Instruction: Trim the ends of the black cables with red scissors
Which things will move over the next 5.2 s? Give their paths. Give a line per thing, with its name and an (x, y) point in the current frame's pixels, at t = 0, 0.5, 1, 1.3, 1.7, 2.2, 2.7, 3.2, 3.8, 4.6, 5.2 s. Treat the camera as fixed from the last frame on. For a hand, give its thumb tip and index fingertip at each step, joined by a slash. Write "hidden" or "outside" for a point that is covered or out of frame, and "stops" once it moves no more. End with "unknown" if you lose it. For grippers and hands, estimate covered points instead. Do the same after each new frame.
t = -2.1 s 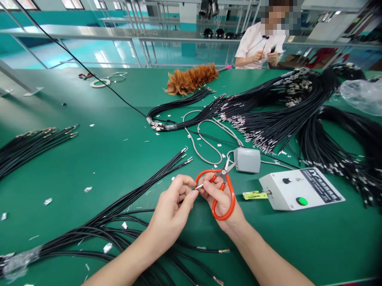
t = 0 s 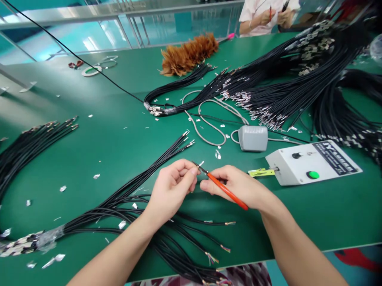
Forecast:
red-handled scissors: (222, 188) (221, 187) (218, 186) (220, 184) (220, 186) (218, 183) (220, 184) (219, 186) (234, 174) (224, 182) (210, 190)
black cable with stripped end: (196, 168) (197, 168) (193, 165) (191, 162) (193, 167) (192, 166) (195, 166) (194, 168) (201, 177) (202, 189) (195, 194)
left hand: (201, 169)/(198, 177) (201, 169)/(199, 178) (195, 166)/(196, 173) (194, 162)/(193, 171) (199, 166)/(198, 175) (195, 164)/(196, 173) (198, 166)/(196, 175) (198, 172)/(197, 176) (205, 175)/(203, 188) (208, 185)/(201, 198) (213, 185)/(199, 196)
right hand: (199, 189)/(220, 193) (200, 187)/(226, 189) (197, 184)/(224, 188) (200, 187)/(226, 187) (198, 188)/(220, 189) (197, 183)/(215, 192) (198, 187)/(221, 186) (198, 185)/(222, 187) (212, 177)/(215, 174) (212, 186)/(212, 187) (211, 185)/(211, 190)

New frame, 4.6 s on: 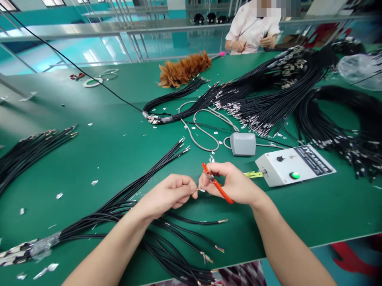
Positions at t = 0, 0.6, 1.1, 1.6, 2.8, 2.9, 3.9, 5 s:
red-handled scissors: (216, 183) (204, 191) (214, 179) (214, 177) (218, 172) (218, 170) (218, 164) (222, 167)
black cable with stripped end: (196, 189) (190, 195) (196, 185) (197, 180) (202, 187) (201, 186) (192, 173) (193, 177)
left hand: (202, 185)/(195, 198) (206, 186)/(194, 197) (201, 181)/(195, 192) (198, 179)/(198, 187) (200, 185)/(200, 194) (200, 184)/(200, 192) (196, 169)/(192, 181) (198, 179)/(196, 184)
right hand: (205, 187)/(206, 188) (206, 187)/(205, 191) (205, 182)/(205, 181) (206, 177)/(206, 177) (208, 189)/(211, 177) (207, 188)/(210, 177) (197, 170)/(207, 164) (200, 167)/(209, 164)

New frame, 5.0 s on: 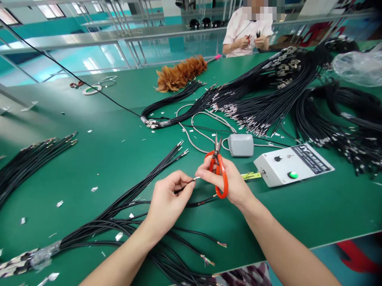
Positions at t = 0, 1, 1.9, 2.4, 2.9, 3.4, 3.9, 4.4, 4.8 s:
red-handled scissors: (218, 170) (217, 169) (214, 191) (218, 183) (222, 185) (219, 187) (216, 170) (223, 184) (218, 184)
black cable with stripped end: (191, 181) (187, 174) (187, 175) (178, 170) (199, 191) (198, 191) (186, 174) (191, 182) (192, 181)
left hand: (196, 183)/(194, 188) (192, 174)/(190, 181) (191, 176)/(190, 182) (183, 169)/(184, 176) (200, 190)/(200, 204) (201, 190)/(201, 202) (186, 176)/(189, 181) (190, 186)/(194, 190) (191, 184)/(194, 188)
right hand: (197, 171)/(206, 168) (197, 170)/(207, 169) (193, 195)/(214, 196) (198, 181)/(216, 186) (207, 191)/(212, 189) (203, 188)/(211, 186) (211, 169)/(216, 167) (194, 185)/(211, 180) (193, 179)/(209, 178)

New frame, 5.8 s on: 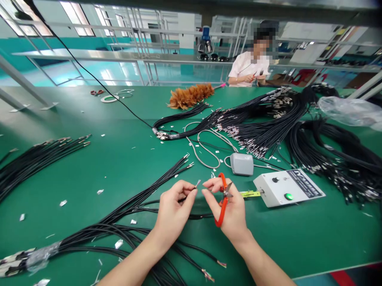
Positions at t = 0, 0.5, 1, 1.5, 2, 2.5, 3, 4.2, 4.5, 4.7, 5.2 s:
red-handled scissors: (223, 200) (211, 198) (216, 197) (213, 195) (213, 197) (227, 198) (225, 196) (222, 204) (222, 202) (228, 202) (222, 238)
black cable with stripped end: (195, 188) (196, 193) (192, 188) (193, 188) (193, 188) (194, 191) (199, 198) stops
left hand: (197, 190)/(197, 193) (195, 196)/(199, 201) (197, 189)/(191, 193) (197, 190)/(191, 194) (199, 190)/(191, 194) (198, 193)/(194, 196) (198, 199)/(200, 205) (205, 195)/(199, 198) (203, 193)/(198, 198) stops
right hand: (206, 191)/(213, 194) (205, 194)/(203, 193) (206, 195)/(216, 196) (207, 190)/(216, 194) (205, 192)/(218, 198) (208, 193)/(217, 196) (202, 198)/(214, 195) (204, 198)/(211, 202) (204, 193)/(211, 198) (213, 192)/(217, 197) (209, 212)/(212, 254)

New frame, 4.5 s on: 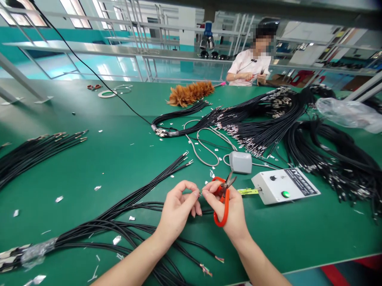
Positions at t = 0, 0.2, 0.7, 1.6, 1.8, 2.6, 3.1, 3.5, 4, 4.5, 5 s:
red-handled scissors: (222, 199) (228, 198) (221, 234) (216, 232) (216, 233) (214, 233) (214, 232) (223, 235) (253, 223) (189, 193) (222, 182)
black cable with stripped end: (199, 194) (198, 195) (199, 193) (199, 193) (200, 195) (202, 196) (203, 198) (202, 205) (203, 221) stops
left hand: (203, 190)/(198, 194) (201, 188)/(196, 192) (203, 188)/(199, 193) (199, 191)/(196, 195) (199, 192)/(199, 197) (200, 195)/(202, 199) (200, 196)/(203, 201) (200, 192)/(201, 198) (185, 180)/(191, 176) (171, 274)/(178, 283) (161, 176)/(163, 182)
right hand: (204, 190)/(211, 195) (213, 188)/(216, 194) (209, 208)/(211, 249) (205, 206)/(208, 246) (206, 205)/(205, 243) (209, 206)/(204, 241) (207, 207)/(206, 240) (217, 207)/(213, 243) (253, 197)/(245, 227) (186, 177)/(175, 183) (214, 169)/(206, 171)

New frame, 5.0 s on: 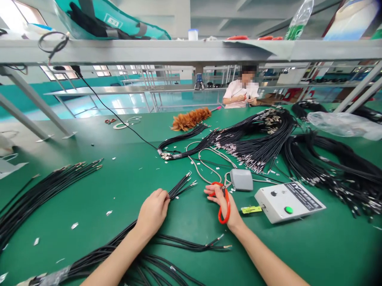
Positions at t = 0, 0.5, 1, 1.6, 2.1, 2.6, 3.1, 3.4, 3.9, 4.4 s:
red-handled scissors: (223, 200) (217, 208) (216, 206) (214, 203) (213, 211) (212, 210) (213, 208) (214, 207) (215, 208) (220, 224)
black cable with stripped end: (173, 195) (193, 206) (194, 217) (197, 211) (193, 206) (194, 210) (194, 210) (195, 211) (194, 211) (188, 204)
left hand: (167, 198)/(169, 204) (192, 208)/(196, 214) (194, 219)/(193, 227) (198, 212)/(200, 219) (196, 207)/(195, 213) (195, 208)/(197, 219) (200, 209)/(197, 216) (199, 210)/(197, 220) (198, 208)/(199, 221) (193, 204)/(194, 212)
right hand: (214, 187)/(208, 190) (200, 201)/(203, 203) unknown

